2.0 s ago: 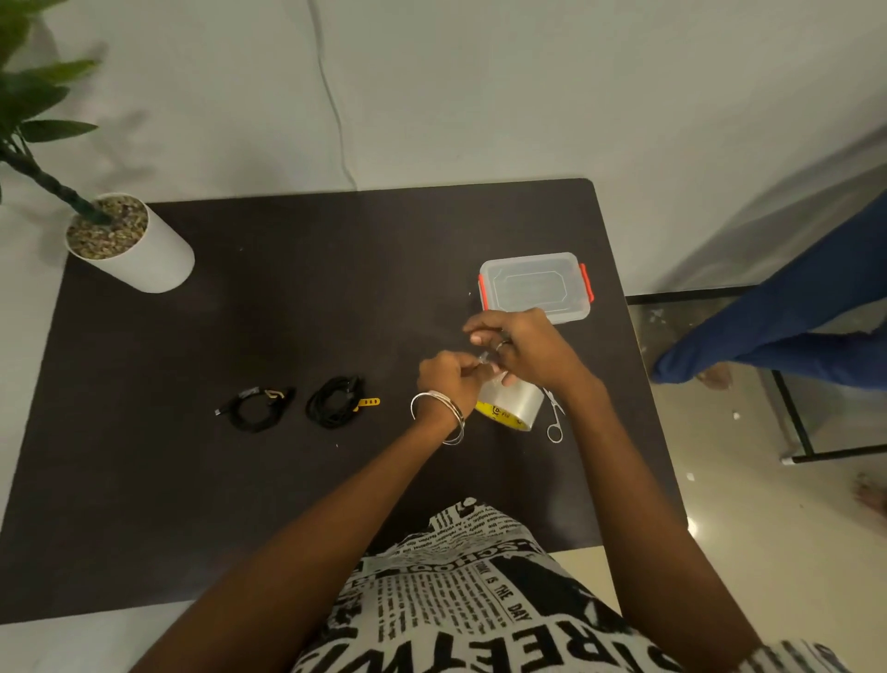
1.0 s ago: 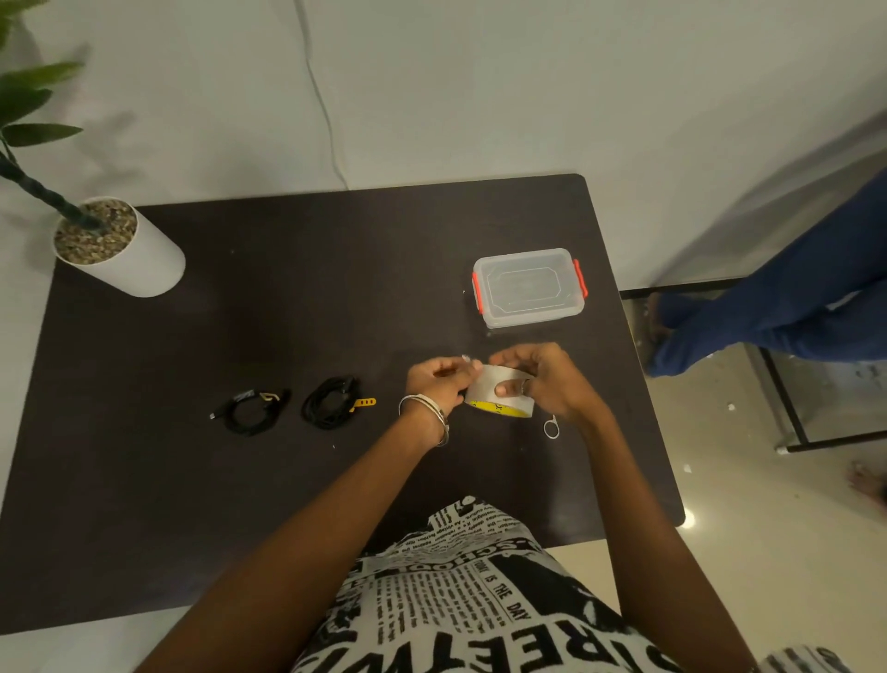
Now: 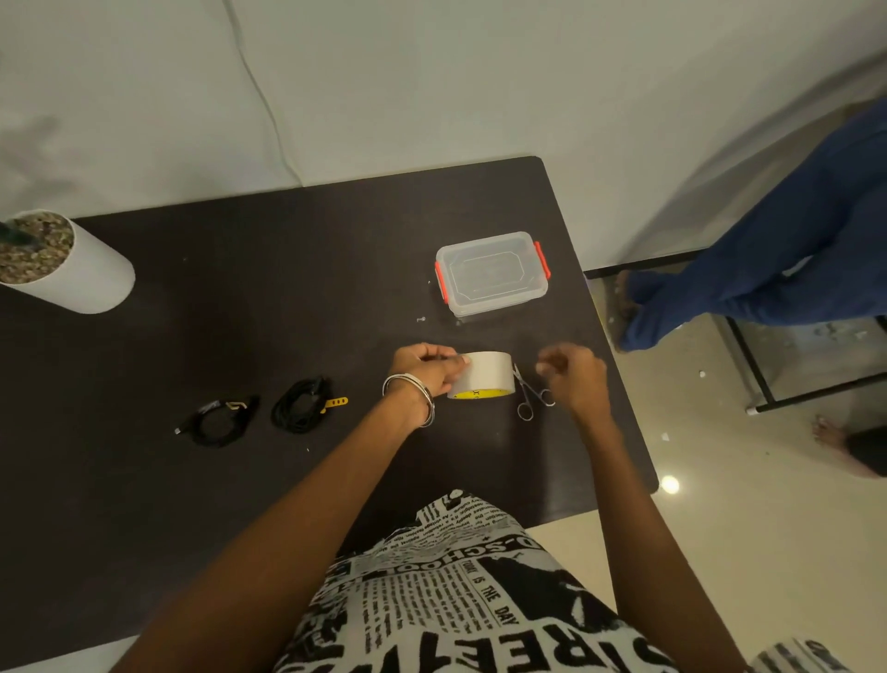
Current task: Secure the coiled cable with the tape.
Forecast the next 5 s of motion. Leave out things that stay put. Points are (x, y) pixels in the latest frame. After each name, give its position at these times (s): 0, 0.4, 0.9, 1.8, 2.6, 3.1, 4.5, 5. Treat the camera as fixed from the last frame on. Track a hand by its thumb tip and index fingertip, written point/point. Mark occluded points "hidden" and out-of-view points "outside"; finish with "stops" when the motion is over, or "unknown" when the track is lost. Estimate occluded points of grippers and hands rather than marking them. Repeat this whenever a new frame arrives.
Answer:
small steel scissors: (529, 393) (532, 397) (535, 399) (513, 351) (505, 386) (482, 389) (475, 377) (534, 347)
left hand: (466, 358)/(456, 356) (462, 352)/(454, 354) (458, 352)/(452, 354) (458, 352)/(459, 351) (459, 342)/(463, 338) (453, 348)/(455, 339) stops
right hand: (537, 366)/(539, 358) (515, 410)/(552, 392) (517, 412)/(535, 414) (518, 368)/(524, 337) (483, 386)/(499, 409) (460, 388)/(466, 419) (463, 379)/(468, 407) (521, 354)/(527, 378)

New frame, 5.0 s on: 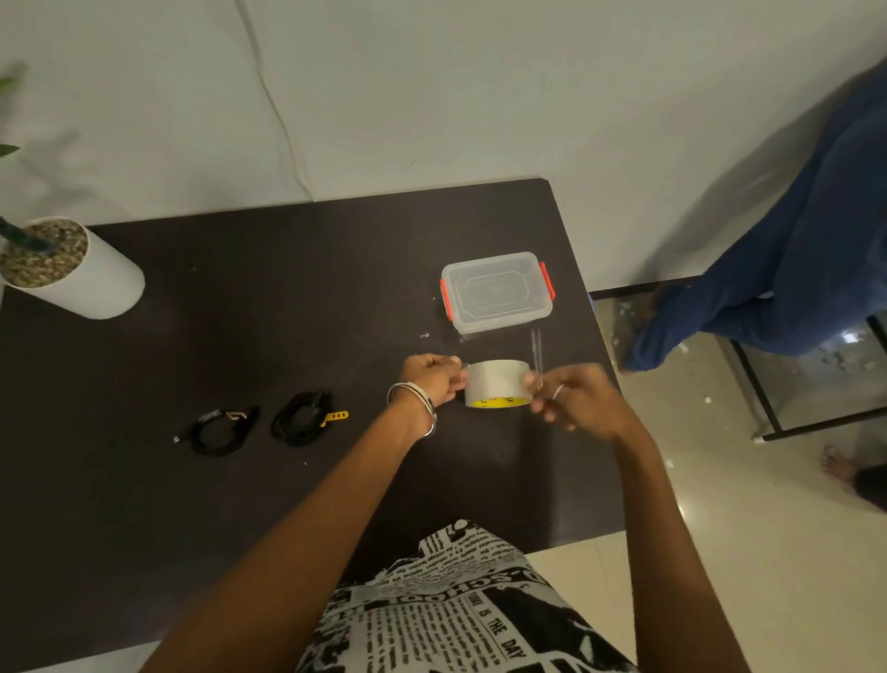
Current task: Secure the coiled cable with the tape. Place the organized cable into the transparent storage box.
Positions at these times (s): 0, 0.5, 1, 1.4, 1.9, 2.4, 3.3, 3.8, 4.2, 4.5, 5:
small steel scissors: (539, 370) (545, 402) (543, 396) stops
coiled black cable with long yellow tag: (302, 418) (302, 418) (302, 418) (302, 418) (302, 418) (314, 418) (297, 387) (311, 353) (325, 357) (326, 356) (318, 366)
small strip of clear tape: hidden (449, 368) (432, 369) (348, 393) (312, 374) (317, 364) (305, 333) (350, 325) (363, 329) (365, 335) (304, 327)
left hand: (456, 360)/(459, 364) (438, 363)/(443, 359) (415, 350)/(429, 353) (326, 379)/(342, 373) (267, 404)/(261, 398) (288, 447)/(282, 436) (290, 374)/(296, 340) (287, 343)/(292, 340) (294, 346)/(309, 352) (288, 341)/(311, 333) (294, 323)/(307, 322)
right hand: (526, 377)/(531, 401) (547, 411)/(561, 397) (481, 350)/(480, 339) (349, 394)/(343, 390) (312, 384)/(315, 380) (317, 379)/(324, 360) (301, 376)/(345, 286) (324, 356)/(397, 301) (340, 357)/(410, 304) (339, 361)/(408, 311) (306, 338)/(341, 288)

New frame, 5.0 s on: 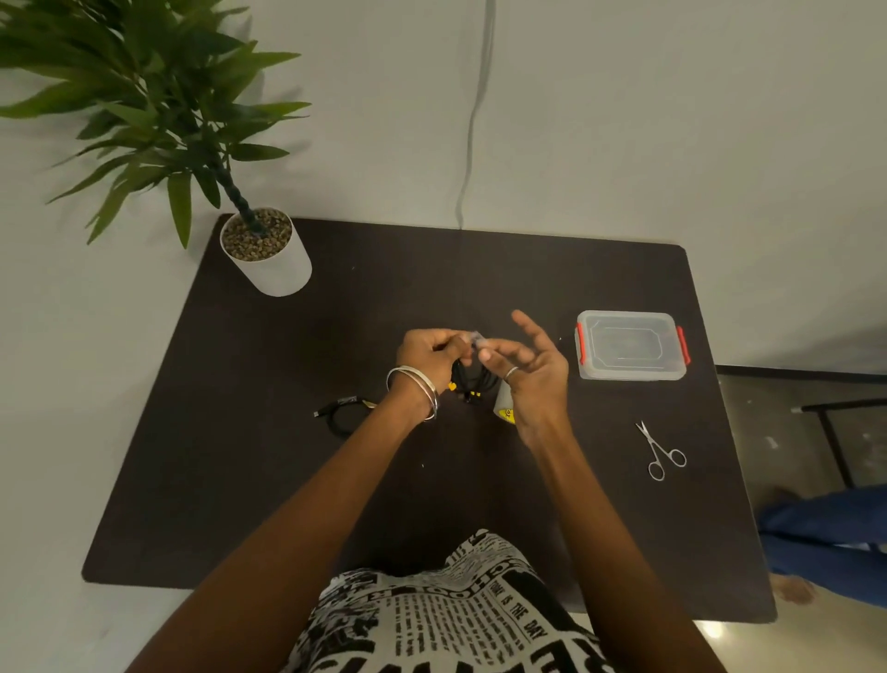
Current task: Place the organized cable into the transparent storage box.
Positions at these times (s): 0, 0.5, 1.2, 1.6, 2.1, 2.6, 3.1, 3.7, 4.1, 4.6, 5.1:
coiled black cable with long yellow tag: (474, 377) (469, 376) (477, 389) (477, 397) (475, 400) (473, 390) (478, 380) (473, 392) (471, 395) (476, 407) (478, 399)
small strip of clear tape: (477, 340) (473, 342) (482, 357) (479, 351) (471, 352) (476, 367) hidden hidden hidden (488, 372) (495, 360)
left hand: (465, 335)/(475, 337) (466, 344)/(475, 342) (474, 368)/(468, 345) (474, 370)/(471, 360) (471, 372)/(470, 367) (470, 366)/(474, 349) (452, 364)/(458, 352) (464, 370)/(471, 381) (463, 375)/(465, 389) (473, 392)/(473, 396) (470, 372)/(472, 391)
right hand: (482, 350)/(513, 312) (475, 351)/(519, 304) (483, 358)/(509, 344) (479, 367)/(488, 359) (480, 379)/(472, 356) (488, 375)/(475, 364) (498, 381)/(479, 361) (480, 392)/(479, 369) (479, 390)/(475, 363) (497, 369)/(492, 369) (493, 383)/(491, 367)

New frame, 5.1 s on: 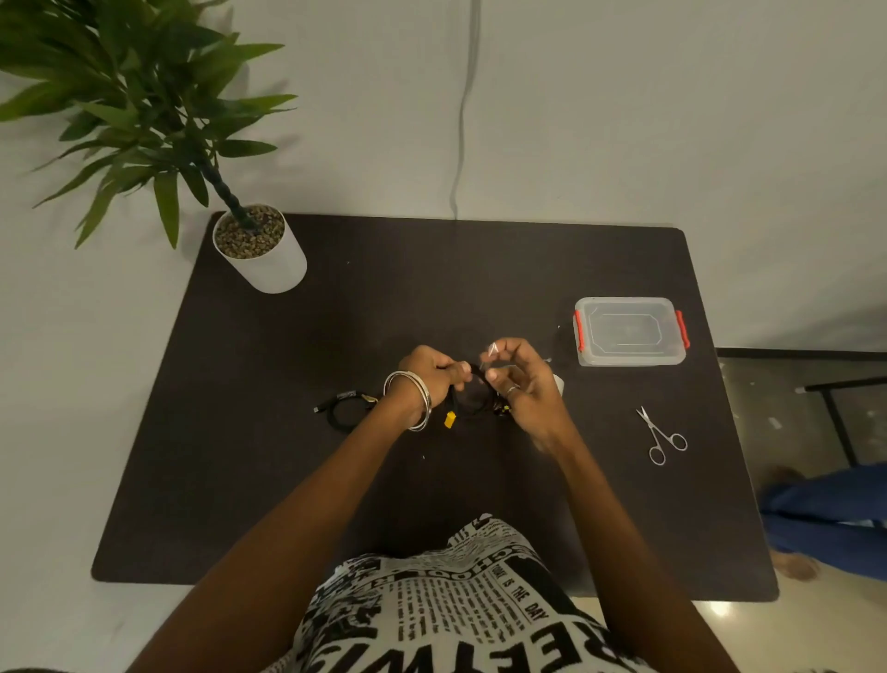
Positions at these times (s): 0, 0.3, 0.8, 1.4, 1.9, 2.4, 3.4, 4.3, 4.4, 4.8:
coiled black cable with long yellow tag: (475, 390) (475, 394) (472, 394) (472, 393) (476, 394) (473, 388) (474, 391) (474, 391) (473, 391) (453, 396)
small strip of clear tape: (492, 351) (481, 363) (477, 371) (477, 368) (473, 360) (468, 370) (471, 374) (466, 370) (466, 372) (450, 377)
left hand: (467, 363)/(470, 383) (471, 362)/(469, 383) (468, 363)/(467, 385) (471, 366)/(473, 374) (467, 367)/(470, 388) (462, 363)/(466, 377) (461, 362)/(458, 363) (461, 367)/(463, 385) (461, 371)/(465, 378) (441, 382)/(441, 368)
right hand: (491, 374)/(487, 358) (480, 373)/(481, 362) (478, 375)/(490, 372) (480, 371)/(482, 362) (476, 377)/(494, 348) (481, 378)/(471, 361) (482, 384)/(476, 386) (480, 374)/(469, 367) (475, 375)/(468, 370) (455, 373)/(448, 379)

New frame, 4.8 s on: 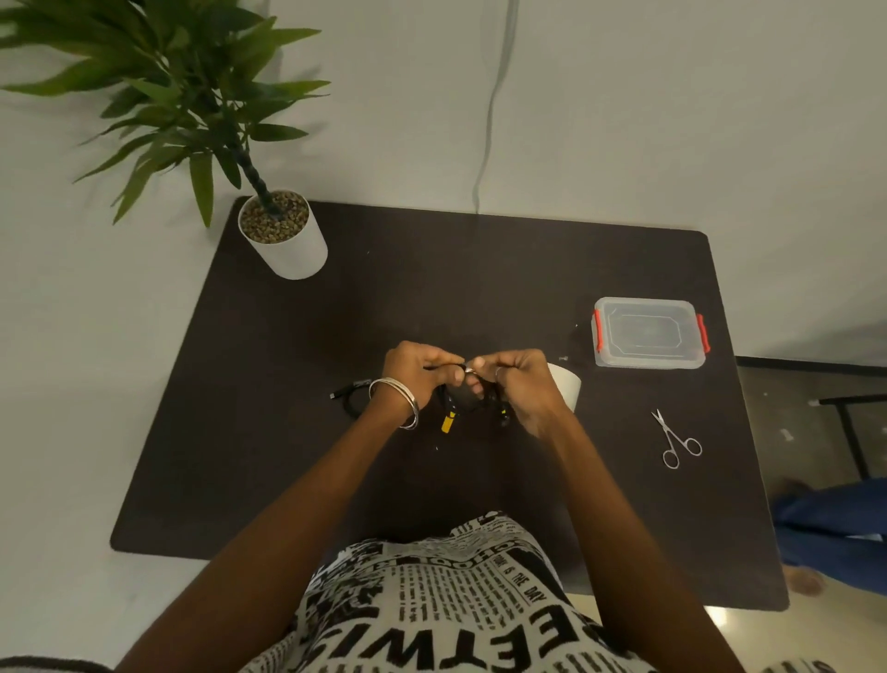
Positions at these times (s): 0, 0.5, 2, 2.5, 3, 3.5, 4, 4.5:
tape roll with yellow core: (561, 387) (561, 387) (554, 391) (629, 442) stops
coiled black cable with long yellow tag: (471, 389) (448, 392) stops
clear storage box with red latches: (649, 334) (649, 334) (649, 334) (649, 334) (651, 337) (554, 328) (437, 314) (435, 321)
clear plastic box lid: (650, 332) (650, 332) (650, 332) (650, 332) (653, 332) (555, 325) (437, 312) (435, 318)
left hand: (460, 374)/(459, 360) (402, 358)/(413, 368) (473, 369)/(483, 371) (559, 384)/(566, 389) (605, 349)/(588, 332) (506, 325)/(498, 322) (388, 314)/(387, 315) (367, 317)/(361, 317)
right hand: (474, 365)/(467, 371) (464, 370)/(460, 375) (555, 402)/(555, 367) (615, 484)/(623, 465) (705, 339)/(713, 339) (604, 328)/(609, 324) (481, 307)/(484, 311) (507, 320)/(504, 325)

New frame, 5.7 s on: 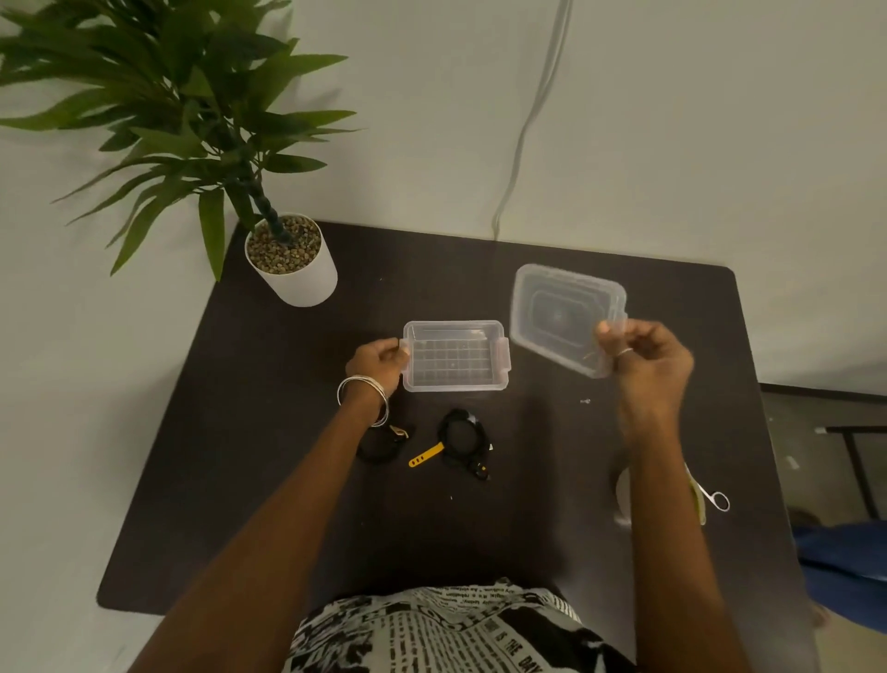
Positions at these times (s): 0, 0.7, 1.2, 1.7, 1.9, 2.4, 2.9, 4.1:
coiled black cable with long yellow tag: (463, 438) (463, 438) (456, 440) (476, 386) (482, 342) (469, 342) (465, 354) (477, 358)
coiled black cable with small yellow tie: (383, 443) (383, 443) (390, 453) (393, 379) (431, 346) (433, 349) (431, 354) (436, 358)
clear plastic box lid: (567, 319) (566, 374) stops
left hand: (406, 353)/(401, 343) (384, 363)/(380, 345) (379, 436)/(381, 413) (383, 367)/(383, 363) (419, 338)/(412, 333) (420, 338)/(413, 339) (414, 349)/(406, 347) (540, 431)/(546, 407)
right hand: (599, 325)/(611, 326) (520, 417)/(522, 408) (469, 426)/(472, 429) (492, 377)/(488, 370) (505, 340)/(499, 343) (484, 334)/(484, 341) (492, 354)/(495, 356) (599, 399)/(606, 388)

